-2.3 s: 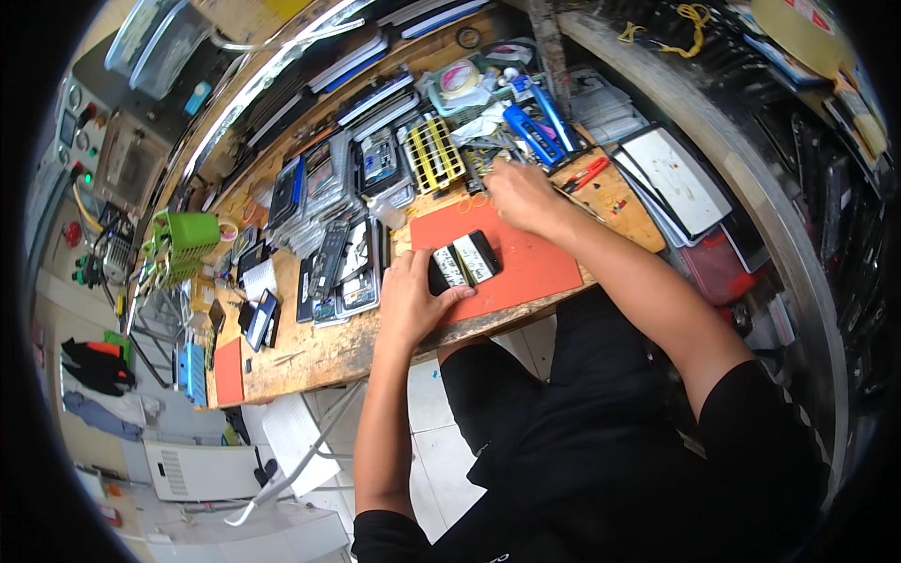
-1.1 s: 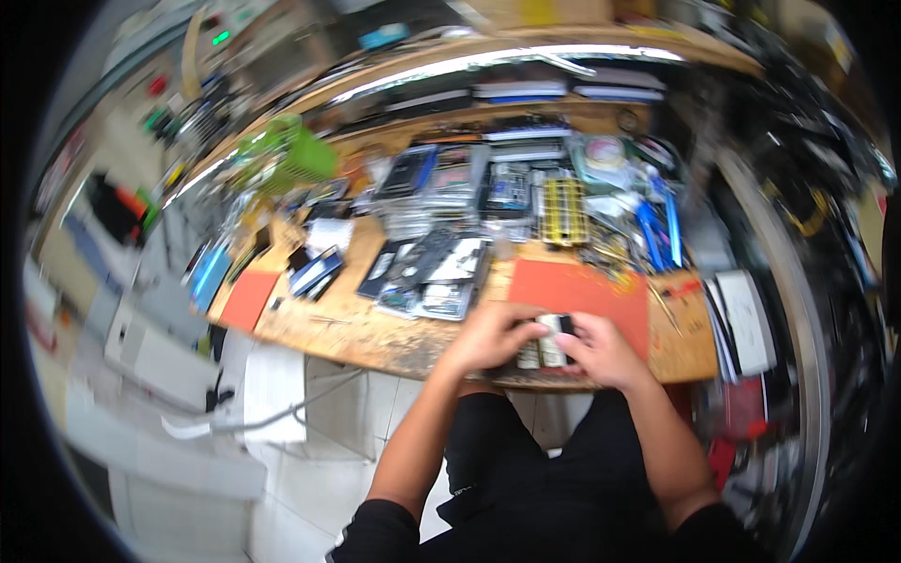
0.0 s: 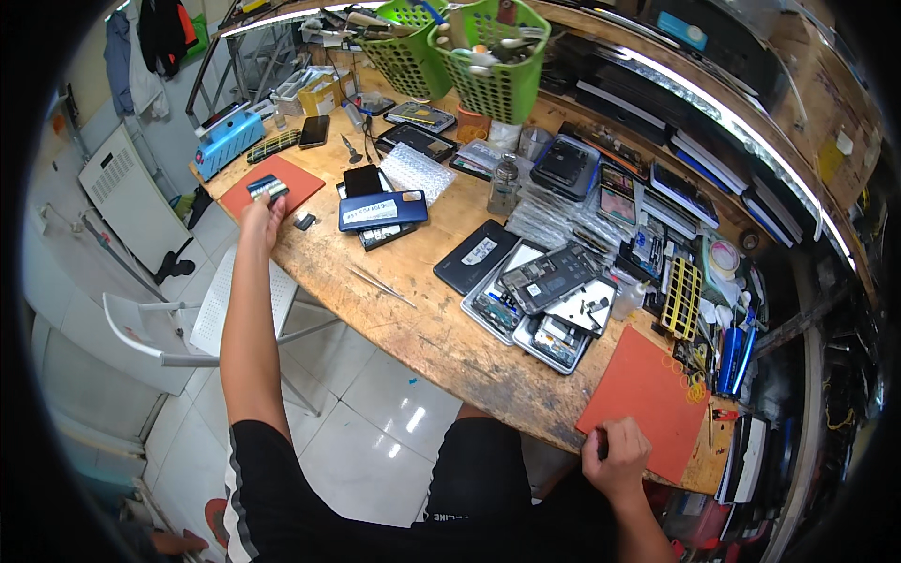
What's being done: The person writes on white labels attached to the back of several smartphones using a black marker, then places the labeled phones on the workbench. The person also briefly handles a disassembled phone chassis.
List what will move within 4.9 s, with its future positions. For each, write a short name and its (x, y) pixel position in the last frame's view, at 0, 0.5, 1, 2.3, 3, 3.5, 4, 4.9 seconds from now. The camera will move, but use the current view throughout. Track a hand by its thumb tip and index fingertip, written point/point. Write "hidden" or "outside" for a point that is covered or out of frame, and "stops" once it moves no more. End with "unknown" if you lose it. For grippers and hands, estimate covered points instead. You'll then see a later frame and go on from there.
black phone wrapped with white label strips: (268, 189) (280, 150) (286, 145) stops
blue labeled back cover stacked on phone chassis: (381, 211) (381, 211) (381, 211) (368, 192) (427, 223) stops
dark gray Redmi phone with white label: (476, 256) (476, 256) (476, 256) (476, 256) (476, 256) (465, 246) (596, 394) (732, 312)
left hand: (263, 190)/(271, 192) (272, 161)/(276, 161) (255, 157)/(235, 162) (386, 214)/(335, 180) (405, 254)/(398, 193) (455, 251)/(439, 226) (550, 392)/(542, 366) (710, 280)/(702, 253)
right hand: (598, 435)/(604, 431) (606, 446)/(613, 441) (600, 449)/(613, 442) (582, 435)/(594, 443) (583, 436)/(594, 444) (578, 436)/(589, 440) (601, 447)/(612, 416) (737, 317)/(711, 304)

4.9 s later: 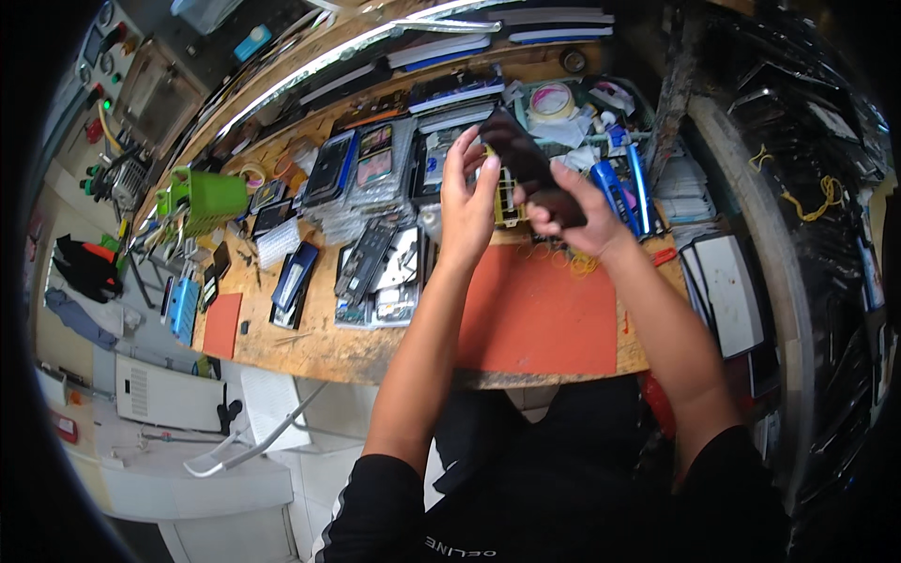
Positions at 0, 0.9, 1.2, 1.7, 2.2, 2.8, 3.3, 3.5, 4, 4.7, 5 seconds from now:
dark gray Redmi phone with white label: (532, 170) (548, 194) (548, 192) (527, 209) (501, 241) (523, 249) (521, 250) (522, 251) (523, 247) (511, 256) (513, 256)
gold precision screwdriver: hidden hidden hidden hidden hidden hidden hidden hidden hidden (570, 214) (563, 179)
left hand: (487, 158)/(476, 136) (519, 224)/(506, 173) (537, 223)/(505, 177) (491, 203)/(496, 190) (490, 203)/(500, 200) (461, 211)/(495, 205) (461, 217)/(489, 218) (462, 216)/(489, 218) (458, 209)/(487, 215) (470, 199)/(482, 217) (474, 202)/(488, 219)
right hand: (554, 166)/(516, 175) (584, 180)/(527, 186) (585, 180)/(526, 182) (558, 189)/(506, 204) (514, 263)/(509, 214) (524, 230)/(501, 248) (516, 232)/(499, 255) (515, 232)/(499, 256) (513, 228)/(503, 253) (572, 234)/(574, 227) (557, 202)/(563, 204)

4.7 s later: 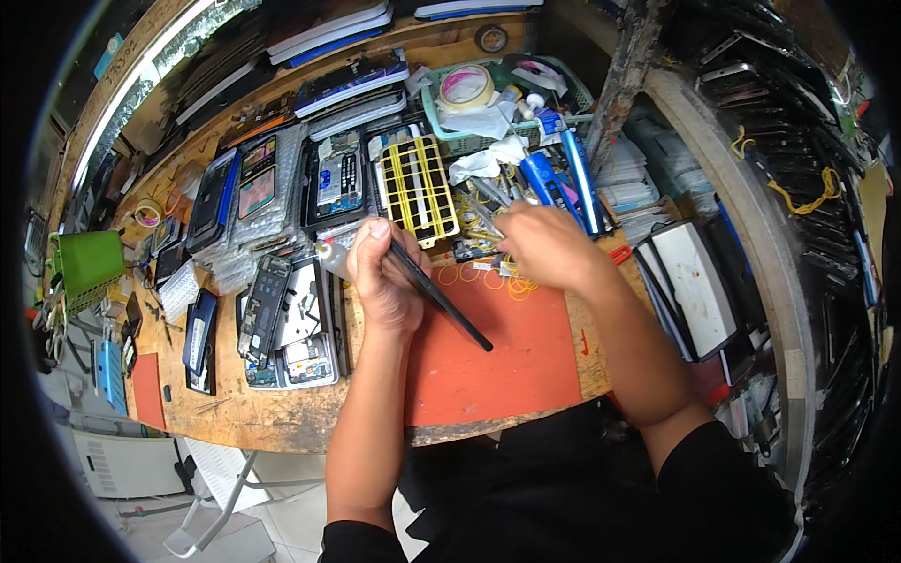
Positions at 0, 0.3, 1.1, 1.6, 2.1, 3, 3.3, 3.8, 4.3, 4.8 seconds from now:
dark gray Redmi phone with white label: (434, 291) (436, 292) (419, 278) (414, 266) (421, 267) (414, 263) (414, 263) (417, 262) stops
gold precision screwdriver: (498, 218) (490, 180) (476, 213) (448, 281) (479, 237) (449, 268) (450, 269) (456, 258) (482, 205) (508, 202)
left hand: (372, 221)/(391, 241) (379, 224)/(399, 242) (384, 205)/(384, 224) (338, 211)/(377, 216) (332, 212)/(380, 214) (321, 215)/(367, 197) (317, 218)/(368, 197) (322, 215)/(371, 197) (358, 207)/(388, 203) (335, 213)/(382, 204)
right hand: (503, 243)/(505, 233) (484, 211)/(491, 212) (470, 245)/(462, 231) (441, 309)/(437, 228) (457, 247)/(462, 221) (446, 315)/(440, 204) (447, 315)/(438, 205) (449, 299)/(446, 191) (472, 213)/(474, 206) (537, 156)/(491, 182)

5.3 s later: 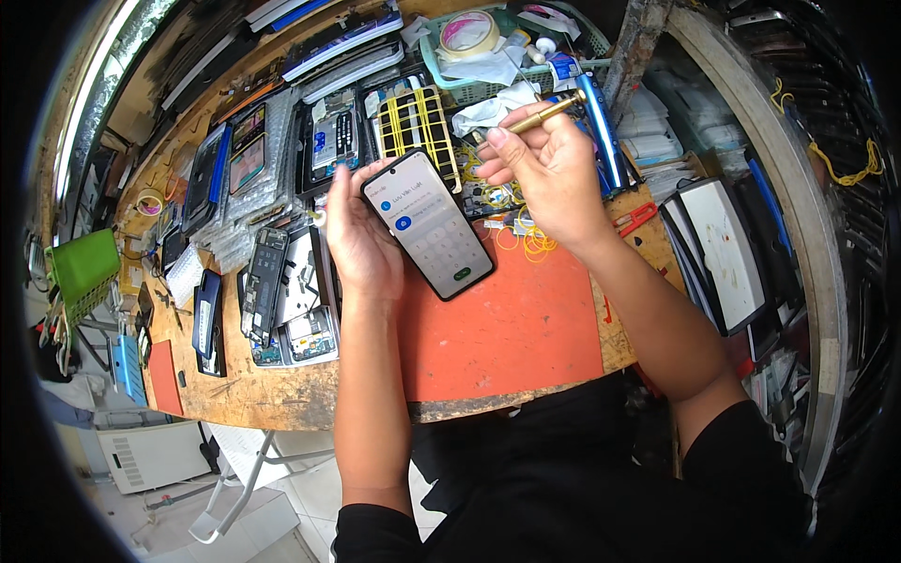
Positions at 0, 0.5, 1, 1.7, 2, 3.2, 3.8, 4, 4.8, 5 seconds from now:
dark gray Redmi phone with white label: (429, 225) (434, 223) (451, 245) (449, 238) (449, 214) (434, 237) (434, 237) (435, 236) (437, 228) (437, 228)
gold precision screwdriver: (535, 120) (539, 120) (548, 117) (544, 117) (550, 114) (525, 189) (516, 203) (514, 200) stops
left hand: (336, 169)/(389, 160) (398, 168)/(404, 158) (460, 240)/(434, 213) (450, 225)/(437, 197) (358, 162)/(449, 151) (388, 170)/(416, 186) (378, 181)/(413, 183) (389, 173)/(414, 183) (401, 167)/(422, 176) (399, 168)/(422, 177)
right hand: (491, 133)/(498, 123) (496, 129)/(500, 122) (506, 123)/(511, 118) (501, 126)/(507, 120) (507, 119)/(510, 117) (457, 202)/(467, 191) (450, 212)/(468, 201) (450, 209)/(468, 198) (458, 202)/(468, 190) (458, 202)/(468, 190)

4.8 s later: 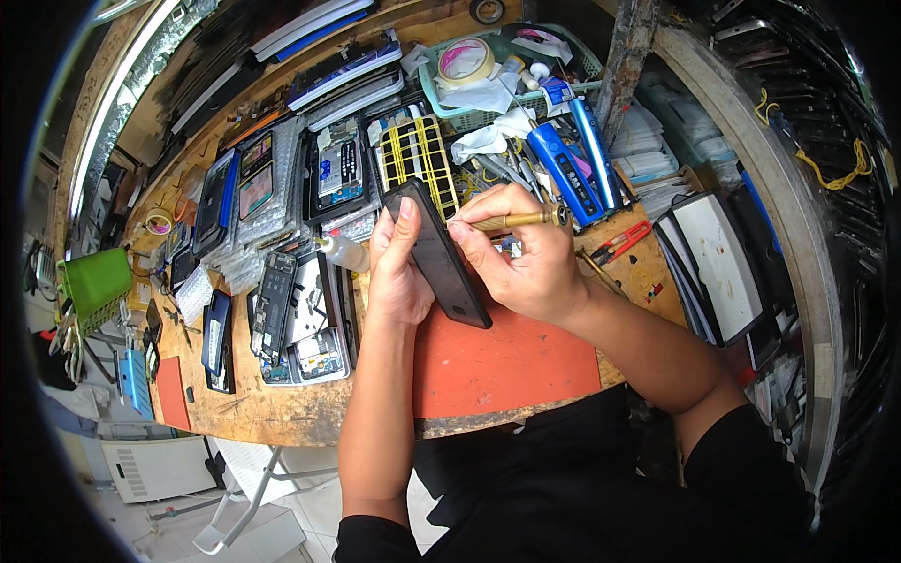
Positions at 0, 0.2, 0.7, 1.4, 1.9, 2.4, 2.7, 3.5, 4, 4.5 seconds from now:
dark gray Redmi phone with white label: (438, 253) (437, 253) (438, 256) (439, 259) (442, 256) (411, 279) (405, 280) (387, 274) stops
gold precision screwdriver: (510, 221) (510, 220) (518, 203) (511, 209) (511, 208) (530, 154) (481, 188) (500, 211) stops
left hand: (402, 196)/(423, 204) (401, 196)/(423, 204) (403, 201)/(425, 207) (396, 204)/(431, 203) (409, 197)/(429, 205) (354, 212)/(412, 214) (345, 216)/(409, 221) (325, 226)/(365, 233) (310, 230)/(353, 241) (320, 226)/(359, 237)
right hand: (456, 229)/(465, 218) (456, 229)/(465, 218) (464, 213)/(473, 205) (458, 221)/(461, 210) (459, 223)/(461, 210) (508, 153)/(499, 167) (479, 193)/(484, 184) (426, 279)/(437, 260) (429, 352)/(419, 274) (428, 356)/(423, 284)

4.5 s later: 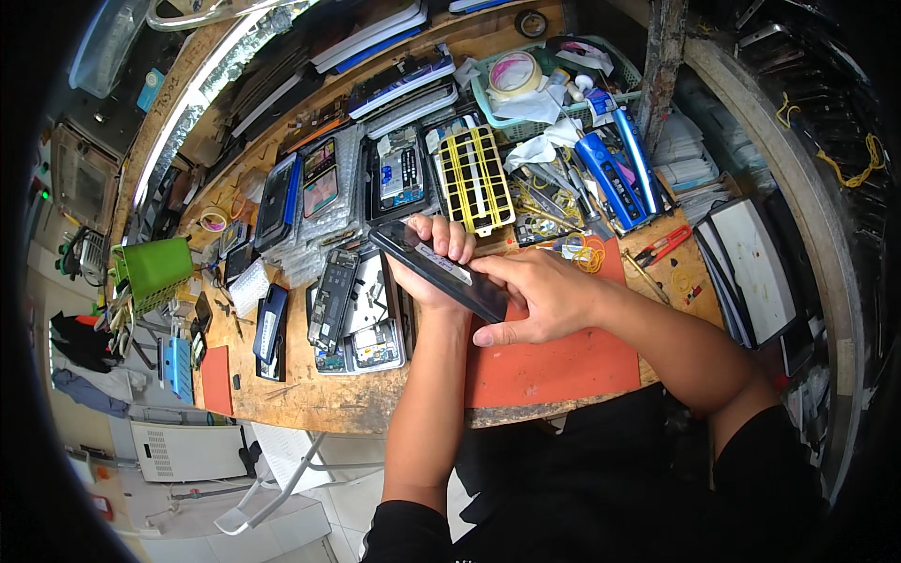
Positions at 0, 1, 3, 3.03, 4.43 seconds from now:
dark gray Redmi phone with white label: (439, 272) (440, 273) (471, 205) (470, 205) (505, 193)
left hand: (382, 226)/(419, 237) (379, 225)/(421, 234) (493, 210)/(457, 182) (493, 211)/(456, 180) (482, 210)/(457, 180)
right hand: (481, 347)/(479, 282) (483, 349)/(480, 282) (493, 284)/(509, 183) (494, 283)/(508, 183) (520, 208)/(514, 212)

